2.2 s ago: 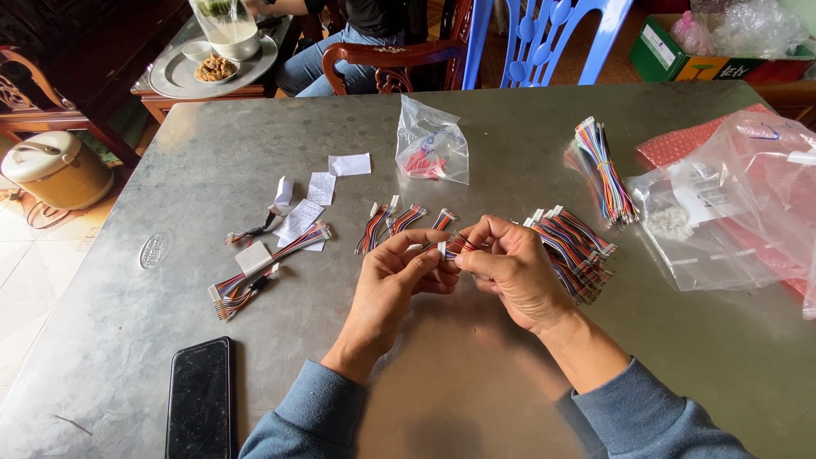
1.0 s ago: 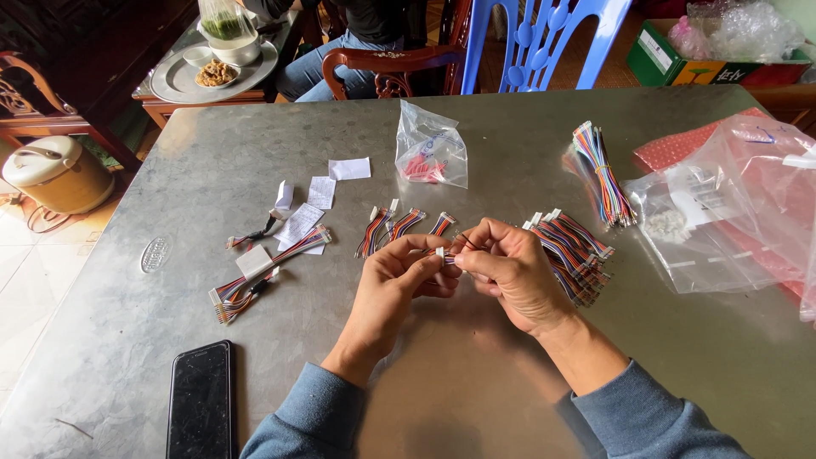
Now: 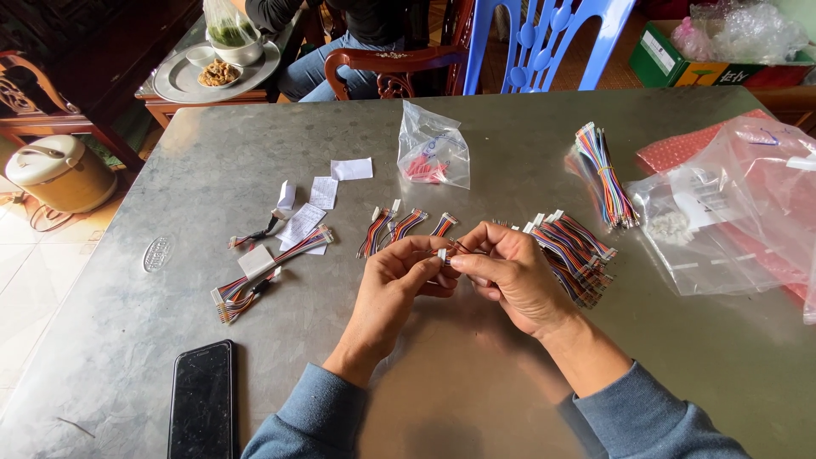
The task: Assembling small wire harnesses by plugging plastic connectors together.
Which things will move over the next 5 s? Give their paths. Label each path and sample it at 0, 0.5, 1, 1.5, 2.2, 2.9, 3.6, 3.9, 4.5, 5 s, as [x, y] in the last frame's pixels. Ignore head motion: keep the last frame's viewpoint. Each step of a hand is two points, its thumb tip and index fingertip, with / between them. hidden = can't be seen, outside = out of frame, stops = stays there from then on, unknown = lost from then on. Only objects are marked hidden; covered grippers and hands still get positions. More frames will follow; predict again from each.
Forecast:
multicolored wire harness with white plugs: [454, 252] [454, 252] [454, 255] [453, 255] [453, 256] [453, 256] [454, 258] [453, 259] [452, 256] [528, 236]
left hand: [438, 259]/[451, 245] [442, 252]/[452, 246] [438, 256]/[452, 241] [438, 258]/[453, 247] [440, 254]/[452, 243] [439, 256]/[449, 240] [439, 257]/[450, 245] [440, 257]/[451, 246] [439, 256]/[452, 244] [385, 247]/[385, 241]
right hand: [452, 261]/[461, 260] [454, 260]/[465, 260] [455, 264]/[469, 263] [449, 265]/[458, 260] [457, 258]/[468, 260] [455, 261]/[469, 263] [458, 254]/[469, 257] [460, 264]/[471, 266] [452, 263]/[463, 262] [537, 235]/[538, 231]

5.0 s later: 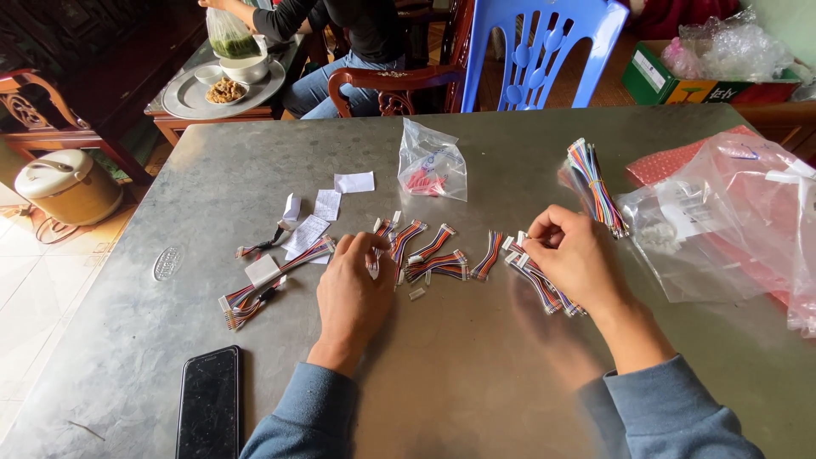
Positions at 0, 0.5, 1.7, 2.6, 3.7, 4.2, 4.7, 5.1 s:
multicolored wire bundle with metal terminals: [442, 264] [442, 267] [462, 247] [479, 250] [473, 246] [462, 256] [457, 260] [453, 261]
small white plastic connector: [417, 293] [417, 293] hidden [418, 291] [402, 282] [429, 255] [430, 257] [435, 261]
left hand: [386, 257]/[386, 251] [407, 270]/[407, 275] [439, 265]/[440, 267] [431, 291]/[436, 282] [431, 271]/[430, 259] [426, 259]/[432, 246] [430, 262]/[437, 251] [429, 264]/[438, 251]
right hand: [531, 246]/[532, 242] [460, 269]/[444, 254] [459, 247]/[459, 252] [469, 242]/[468, 242] [457, 257]/[460, 257] [445, 269]/[448, 266] [445, 271]/[448, 268] [440, 277]/[440, 273]

